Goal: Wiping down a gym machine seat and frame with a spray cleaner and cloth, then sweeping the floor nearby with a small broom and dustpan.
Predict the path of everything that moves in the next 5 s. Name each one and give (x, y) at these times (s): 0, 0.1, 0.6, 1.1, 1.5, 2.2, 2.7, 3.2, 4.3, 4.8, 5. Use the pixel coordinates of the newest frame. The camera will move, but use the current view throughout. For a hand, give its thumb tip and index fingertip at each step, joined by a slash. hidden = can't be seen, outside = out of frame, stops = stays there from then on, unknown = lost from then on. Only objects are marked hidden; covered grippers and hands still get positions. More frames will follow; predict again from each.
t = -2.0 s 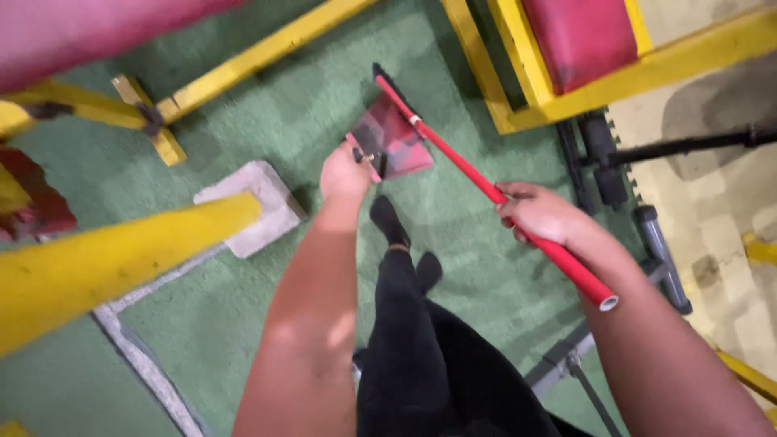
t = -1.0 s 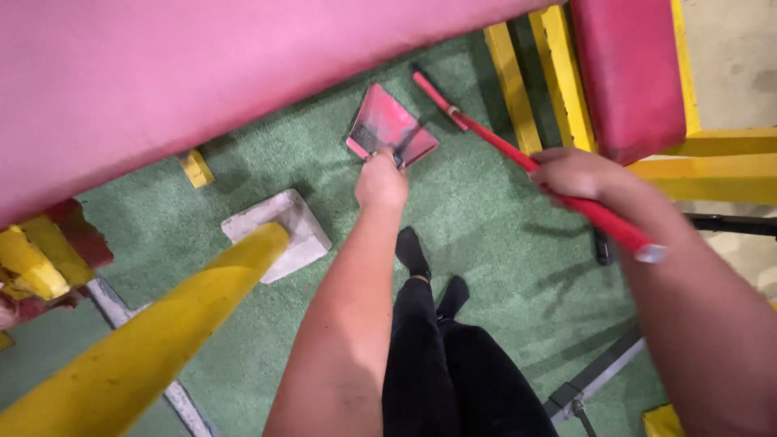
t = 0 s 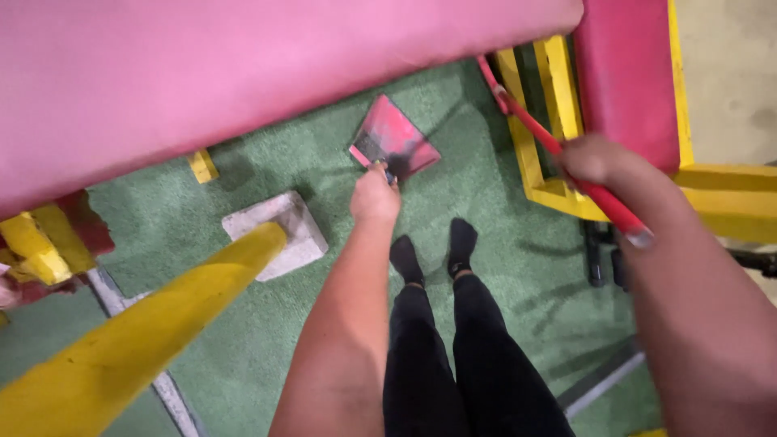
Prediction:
small red broom: (539, 132) (514, 135) (522, 138) (488, 189) (502, 154) (529, 137) (483, 185) (472, 105) (446, 116) (418, 190) (417, 166)
red long-handled dustpan: (391, 141) (390, 141) (389, 139) (388, 139) (391, 138) (395, 144) (374, 144) (366, 150) (318, 202) (316, 223) (308, 240)
left hand: (392, 185)/(385, 171) (392, 180)/(387, 169) (392, 178)/(388, 167) (393, 178)/(389, 166) (392, 174)/(390, 164) (391, 176)/(388, 172) (385, 185)/(382, 178) (360, 220)/(351, 210) (329, 256)/(325, 246) (342, 265)/(333, 251) (342, 300)/(330, 285)
right hand: (559, 167)/(560, 172) (535, 163)/(534, 155) (565, 183)/(564, 164) (527, 225)/(521, 206) (507, 194)/(513, 180) (551, 180)/(552, 165) (523, 224)/(516, 207) (511, 139)/(499, 119) (479, 137)/(474, 121) (466, 198)/(452, 190) (485, 186)/(468, 161)

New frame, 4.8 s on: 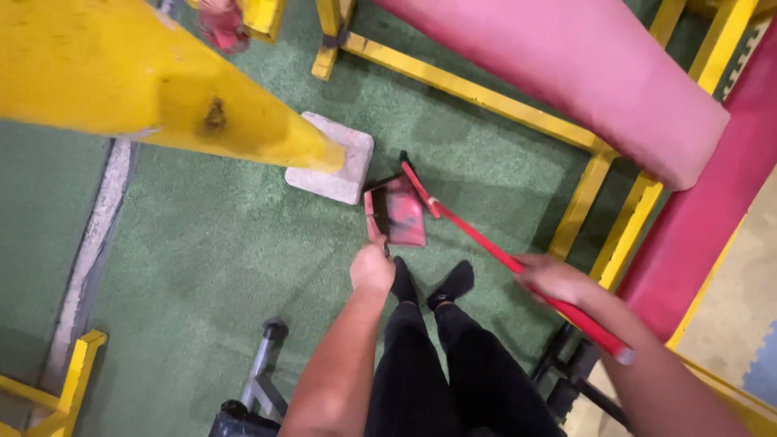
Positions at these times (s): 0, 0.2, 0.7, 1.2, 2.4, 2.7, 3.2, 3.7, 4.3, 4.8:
small red broom: (484, 243) (498, 226) (417, 271) (299, 304) (377, 291) (401, 247) (440, 192) (410, 222) (336, 282) (407, 281)
red long-handled dustpan: (396, 212) (388, 217) (325, 242) (250, 283) (245, 254) stops
left hand: (386, 256)/(385, 241) (368, 280)/(366, 264) (279, 313)/(279, 301) (190, 325)/(199, 313) (280, 281)/(270, 254) (388, 331)/(382, 266) (476, 297)/(456, 229) (483, 297)/(480, 267) (333, 404)/(336, 374) (192, 310)/(167, 305)
right hand: (518, 274)/(508, 262) (541, 274)/(537, 249) (459, 298)/(454, 276) (336, 336)/(341, 311) (401, 309)/(406, 318) (429, 284)/(434, 281) (462, 213)/(463, 226) (468, 225)/(469, 230) (395, 291)/(391, 296) (428, 308)/(427, 319)

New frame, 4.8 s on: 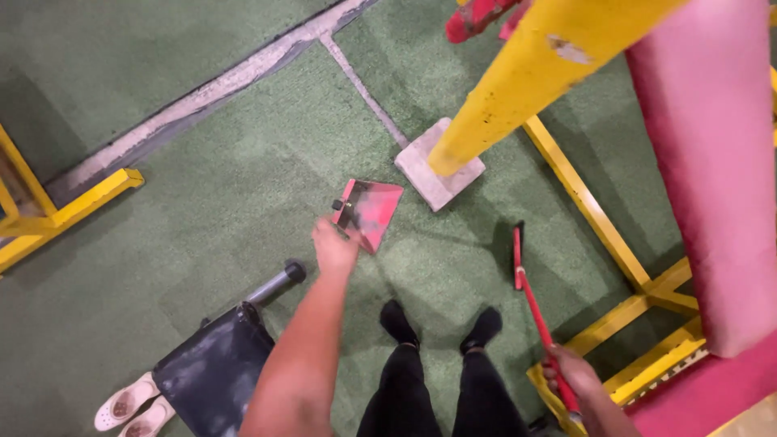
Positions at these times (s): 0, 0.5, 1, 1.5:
small red broom: (537, 316) (440, 277) (410, 246) (427, 199)
red long-handled dustpan: (367, 211) (374, 201) (363, 191) (327, 215)
left hand: (361, 237)/(338, 218) (356, 211)/(348, 193) (348, 215)/(334, 189) (260, 228)/(247, 228)
right hand: (547, 346)/(543, 354) (464, 313)/(463, 318) (436, 278)/(432, 278) (506, 226)/(478, 222)

